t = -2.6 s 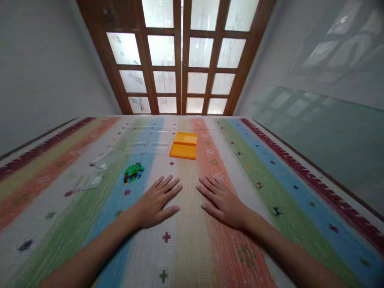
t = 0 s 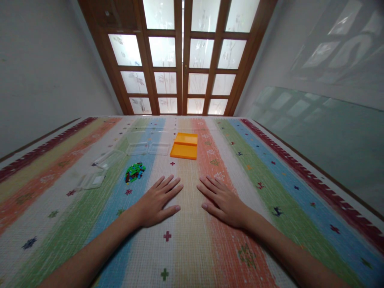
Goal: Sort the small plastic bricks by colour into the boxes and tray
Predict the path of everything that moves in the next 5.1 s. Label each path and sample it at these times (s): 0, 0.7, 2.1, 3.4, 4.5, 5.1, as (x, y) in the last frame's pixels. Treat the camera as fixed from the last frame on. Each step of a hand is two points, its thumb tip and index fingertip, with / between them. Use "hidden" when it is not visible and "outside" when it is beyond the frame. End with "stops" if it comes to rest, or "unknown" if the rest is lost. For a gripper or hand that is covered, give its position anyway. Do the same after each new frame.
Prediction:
pile of small plastic bricks: (135, 172) (136, 171) (174, 189) (194, 200) (196, 211) (195, 209)
left hand: (178, 210)/(185, 186) (143, 171)/(142, 163) (180, 191)/(183, 185) (199, 205)/(192, 183) (209, 220)/(213, 206) (193, 189)/(197, 190)
right hand: (204, 205)/(196, 186) (204, 205)/(195, 187) (207, 198)/(199, 189) (223, 184)/(216, 186) (221, 188)/(216, 192) (218, 189)/(214, 194)

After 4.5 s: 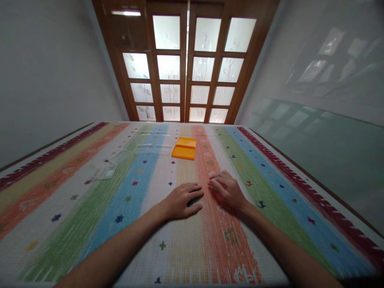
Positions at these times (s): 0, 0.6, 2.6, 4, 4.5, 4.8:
orange hinged tray: (185, 148) (185, 148) hidden (187, 165) stops
left hand: (202, 209)/(206, 198) (189, 181)/(192, 183) (165, 174)/(167, 168) (171, 180)/(174, 177) (163, 162)/(164, 159) (165, 154)/(163, 148)

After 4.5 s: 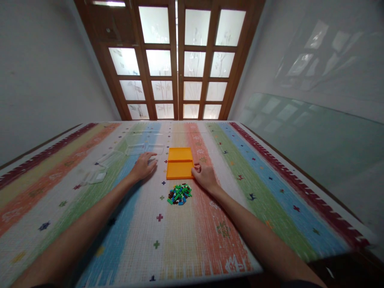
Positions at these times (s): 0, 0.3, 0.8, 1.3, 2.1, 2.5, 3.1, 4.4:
shallow clear hinged box: (155, 146) (155, 145) (155, 149) (162, 156) (177, 163) (176, 164) (208, 165) (207, 166)
left hand: (156, 161)/(158, 157) (158, 153)/(156, 147) (152, 157)/(155, 157) (157, 166)/(162, 165) (167, 176)/(164, 164) (166, 178)/(164, 168) (161, 177)/(164, 167) (137, 156)/(141, 157)
right hand: (194, 169)/(193, 166) (195, 170)/(193, 165) (193, 170)/(193, 165) (186, 172)/(190, 164) (179, 180)/(191, 158) (179, 182)/(189, 158) (212, 174)/(220, 158) (213, 183)/(219, 159)

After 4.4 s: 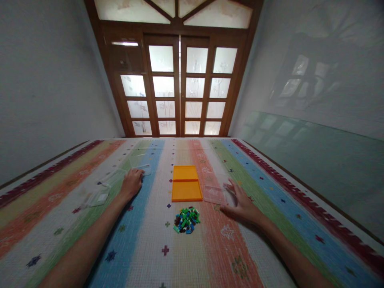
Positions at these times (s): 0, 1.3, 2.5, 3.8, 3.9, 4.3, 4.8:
deep clear hinged box: (140, 164) (197, 204) (255, 199) (246, 197) stops
small clear hinged box: (113, 178) (113, 178) (113, 178) (113, 178) (113, 178) (119, 180) (149, 183)
left hand: (141, 175)/(145, 176) (184, 227)/(196, 221) (169, 206)/(172, 205) (127, 186)/(122, 180) (122, 184)/(114, 179) (121, 187)/(122, 187) (146, 198)/(146, 200)
right hand: (221, 205)/(226, 179) (195, 221)/(193, 209) (257, 212)/(257, 209) (249, 214)/(250, 200) (242, 211)/(239, 200) (211, 201)/(206, 200) (210, 210)/(204, 208)

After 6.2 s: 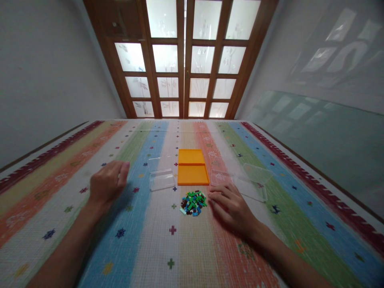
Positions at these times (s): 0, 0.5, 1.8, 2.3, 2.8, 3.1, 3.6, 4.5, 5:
clear hinged box with white label: (103, 177) (107, 174) (111, 167) (115, 167) (115, 165) (116, 166) (112, 163) (135, 170) (160, 168)
left hand: (126, 166)/(128, 171) (114, 179)/(112, 182) (113, 170)/(104, 168) (116, 173)/(110, 172) (120, 171)/(110, 162) (119, 173)/(108, 159) (118, 170)/(101, 155) (136, 190)/(120, 162) (164, 176)/(165, 170)

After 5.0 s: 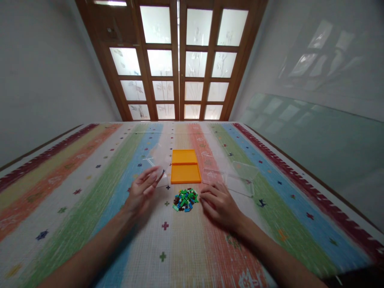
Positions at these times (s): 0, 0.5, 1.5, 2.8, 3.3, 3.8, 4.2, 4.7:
clear hinged box with white label: (154, 166) (151, 168) (159, 172) (164, 174) (164, 175) (163, 174) (164, 176) (159, 175)
left hand: (157, 174)/(158, 168) (158, 180)/(150, 170) (162, 186)/(153, 167) (165, 189)/(162, 172) (166, 189)/(159, 166) (165, 188)/(151, 162) (168, 190)/(160, 174) (165, 187)/(154, 173)
right hand: (203, 198)/(199, 200) (199, 195)/(194, 198) (189, 189)/(184, 193) (189, 191)/(186, 194) (189, 191)/(187, 193) (186, 189)/(185, 189) (182, 178)/(183, 180) (180, 198)/(178, 196)

